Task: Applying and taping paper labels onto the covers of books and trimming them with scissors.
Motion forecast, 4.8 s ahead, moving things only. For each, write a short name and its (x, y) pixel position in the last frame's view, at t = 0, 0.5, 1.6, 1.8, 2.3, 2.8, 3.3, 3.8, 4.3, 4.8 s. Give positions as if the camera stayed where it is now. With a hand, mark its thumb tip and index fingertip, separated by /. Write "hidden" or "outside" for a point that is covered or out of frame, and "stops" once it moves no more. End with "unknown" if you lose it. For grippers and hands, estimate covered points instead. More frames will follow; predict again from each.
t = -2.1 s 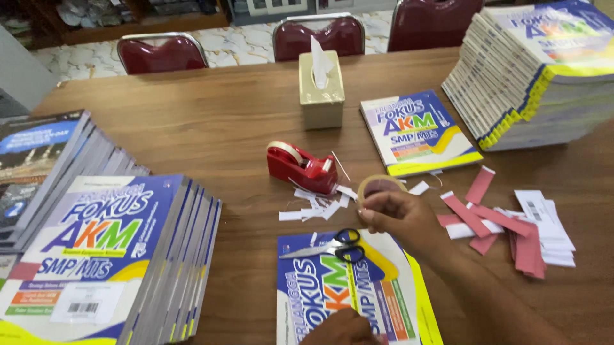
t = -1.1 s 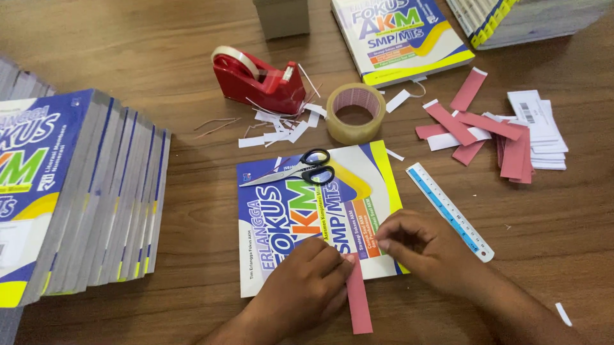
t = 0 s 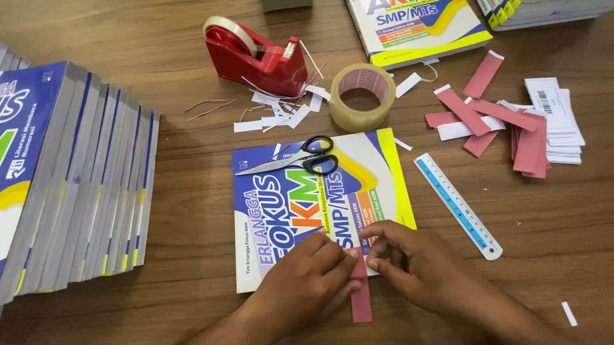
roll of clear packing tape: (362, 97) (362, 97) (362, 97) (362, 97) (362, 97) (362, 97) (365, 91) (392, 173) (412, 179) (405, 220)
Fokus AKM textbook: (323, 209) (323, 209) (323, 209) (323, 209) (323, 209) (323, 209) (323, 209) (317, 208) (312, 201) (312, 201)
pink paper label strip: (360, 286) (357, 284) (358, 284) (358, 284) (359, 288) (375, 293) stops
left hand: (358, 281)/(357, 254) (355, 278)/(354, 255) (355, 280)/(355, 257) (355, 281)/(356, 260) (344, 276)/(350, 242) (337, 263)/(333, 208) (339, 256)/(326, 204) (334, 231)/(318, 184) (400, 215)/(405, 198) (389, 203)/(386, 200)
right hand: (377, 265)/(363, 239) (375, 266)/(359, 235) (374, 256)/(363, 232) (365, 260)/(365, 231) (382, 244)/(376, 224) (401, 181)/(403, 170) (374, 122)/(362, 103) (404, 227)/(403, 202) (415, 235)/(421, 210) (408, 259)/(410, 237)

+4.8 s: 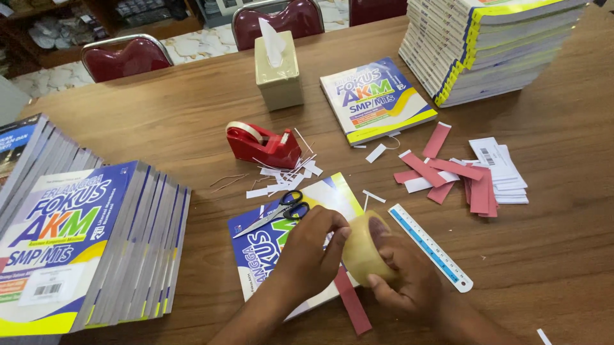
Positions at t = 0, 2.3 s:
pink paper label strip: (352, 301) (348, 280)
left hand: (346, 232)/(345, 231) (336, 262)/(338, 235)

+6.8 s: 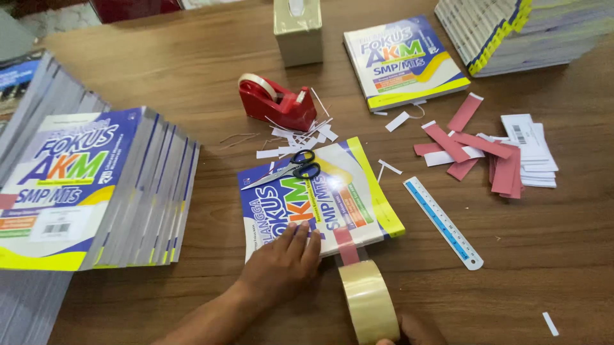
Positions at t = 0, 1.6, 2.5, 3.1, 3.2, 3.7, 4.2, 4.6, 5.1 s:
roll of clear packing tape: (368, 303) (356, 258) hidden hidden hidden hidden (365, 262) (299, 229) (319, 260)
Fokus AKM textbook: (317, 203) (331, 276) (324, 240) (333, 229) (333, 228) (331, 227) (329, 237) (307, 268) (342, 287)
pink paper label strip: (346, 247) (346, 247) (346, 247) (346, 250) (347, 252) (353, 275) (335, 271) stops
left hand: (318, 255)/(312, 231) (312, 234)/(305, 211) (311, 239)/(314, 208) (318, 253)/(343, 199) (321, 238)/(346, 211) (322, 235)/(346, 208) (330, 245)/(337, 201) (293, 264)/(264, 223) outside/(290, 314)
right hand: outside/(378, 326) (366, 301)/(362, 277) unknown

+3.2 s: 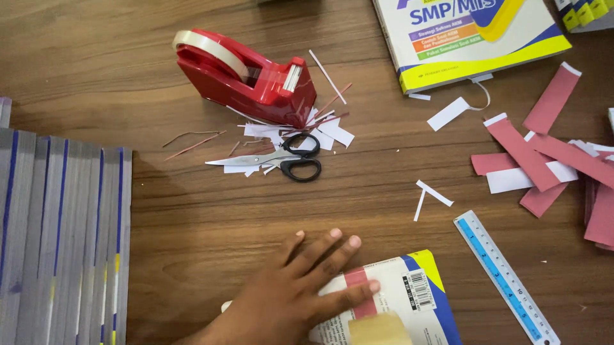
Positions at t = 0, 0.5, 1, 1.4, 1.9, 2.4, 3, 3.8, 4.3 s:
roll of clear packing tape: hidden hidden (392, 339) (302, 339) outside outside outside stops
Fokus AKM textbook: (350, 309) (349, 312) (349, 343) outside outside outside outside stops
pink paper label strip: (361, 292) (364, 303) outside stops
black-handled scissors: (278, 158) (278, 158) (278, 158) (278, 158) (278, 158) (278, 158) (285, 163) (329, 219) (342, 202)
left hand: (333, 321)/(371, 287) (336, 324)/(373, 285) outside/(360, 279) outside/(247, 310) outside outside outside/(265, 311) (269, 275)/(251, 239) (250, 256)/(244, 243)

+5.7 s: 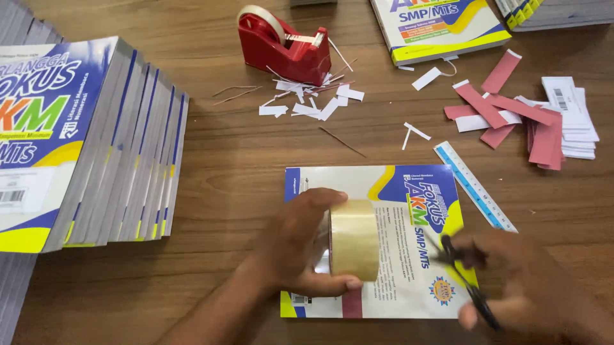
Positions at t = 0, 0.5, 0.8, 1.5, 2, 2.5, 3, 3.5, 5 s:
roll of clear packing tape: (351, 241) (349, 232) (348, 231) (351, 233) (351, 234) (352, 233) (352, 233) (349, 230) (367, 133)
black-handled scissors: (451, 264) (431, 297) (411, 286) (396, 282) (397, 281) (398, 282) (399, 282) (399, 284) (430, 126)
left hand: (356, 278)/(344, 203) (352, 262)/(344, 195) (351, 259)/(344, 192) (353, 259)/(343, 191) (355, 260)/(342, 191) (354, 260)/(342, 191) (356, 261)/(342, 191) (350, 255)/(341, 188) (385, 158)/(367, 97)
right hand: (461, 326)/(454, 254) outside/(462, 299) (440, 330)/(445, 283) (431, 322)/(434, 279) (431, 320)/(435, 278) (433, 314)/(441, 281) (431, 317)/(442, 283) (438, 301)/(438, 284) (446, 143)/(446, 131)

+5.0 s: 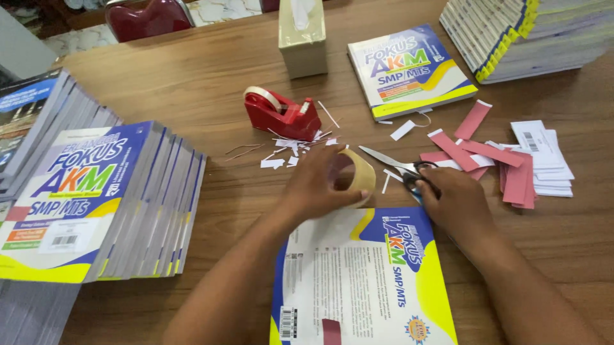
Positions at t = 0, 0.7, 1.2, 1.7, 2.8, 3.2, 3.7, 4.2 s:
roll of clear packing tape: (352, 177) (346, 153) stops
Fokus AKM textbook: (357, 283) (357, 283) (357, 283) (357, 283) (352, 267) (323, 236) (354, 262) (358, 263)
pink paper label strip: (332, 333) (332, 333) (332, 333) (332, 333) (280, 321) (254, 315) (291, 289) (299, 288)
left hand: (362, 198)/(345, 149) (347, 266)/(347, 227) (332, 311)/(329, 269) (333, 317)/(328, 271) (358, 333)/(348, 296) (222, 286)/(247, 294) (281, 259)/(297, 261) (310, 296)/(300, 247)
right hand: (421, 182)/(421, 172) (394, 222)/(394, 213) (346, 342)/(361, 315) (345, 300)/(357, 298) (523, 284)/(522, 284) (394, 300)/(410, 238) (402, 259)/(405, 236) (401, 232)/(419, 231)

